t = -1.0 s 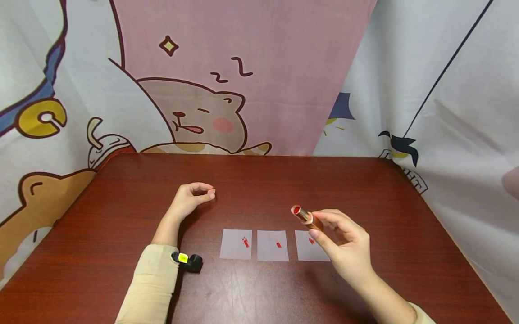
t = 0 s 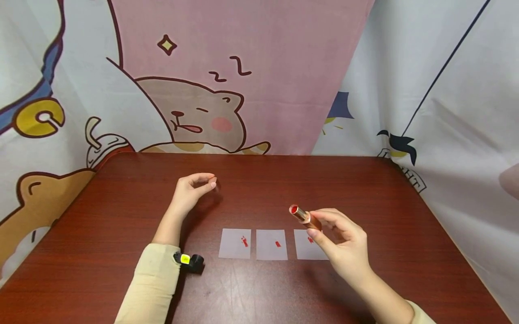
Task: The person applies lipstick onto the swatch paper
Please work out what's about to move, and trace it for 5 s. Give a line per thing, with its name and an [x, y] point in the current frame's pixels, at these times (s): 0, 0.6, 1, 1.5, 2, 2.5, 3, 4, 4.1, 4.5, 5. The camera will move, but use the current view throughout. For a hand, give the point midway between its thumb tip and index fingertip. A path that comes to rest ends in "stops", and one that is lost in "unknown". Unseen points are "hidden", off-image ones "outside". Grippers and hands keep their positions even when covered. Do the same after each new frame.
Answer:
rose-gold lipstick cap: [216, 184] [221, 177] [227, 174] [237, 172] [243, 177] [250, 184] [262, 196] [278, 209] [279, 210] [283, 211] [286, 213]
left hand: [220, 181] [225, 173] [229, 170] [238, 170] [244, 173] [252, 181] [263, 192] [282, 205] [283, 205] [286, 206] [288, 208]

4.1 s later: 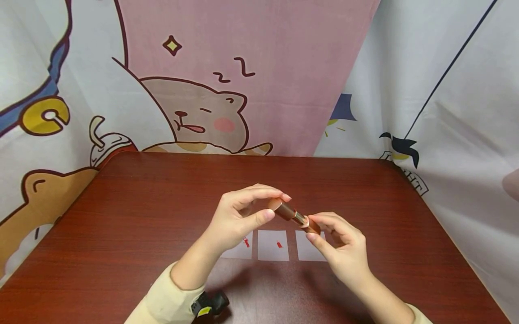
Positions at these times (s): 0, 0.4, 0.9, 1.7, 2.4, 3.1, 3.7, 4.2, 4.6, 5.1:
rose-gold lipstick tube: [306, 223] [308, 225] [309, 226] [310, 227] [312, 229] [313, 228] [311, 218] [300, 206] [289, 198] [284, 199]
rose-gold lipstick cap: [283, 210] [286, 211] [289, 213] [293, 216] [297, 220] [297, 217] [297, 206] [291, 193] [283, 187] [281, 190]
left hand: [286, 205] [289, 207] [291, 208] [294, 212] [298, 216] [298, 214] [296, 202] [292, 188] [286, 183] [285, 186]
right hand: [315, 226] [315, 227] [314, 228] [314, 228] [315, 228] [315, 227] [315, 218] [303, 206] [294, 199] [288, 199]

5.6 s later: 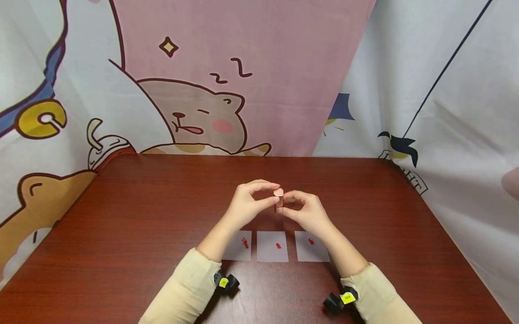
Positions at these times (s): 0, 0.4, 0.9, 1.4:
rose-gold lipstick tube: [279, 208] [278, 213] [278, 217] [278, 219]
rose-gold lipstick cap: [279, 197] [278, 203] [278, 208] [278, 210]
left hand: [284, 194] [284, 199] [284, 204] [284, 207]
right hand: [284, 207] [283, 212] [282, 218] [282, 220]

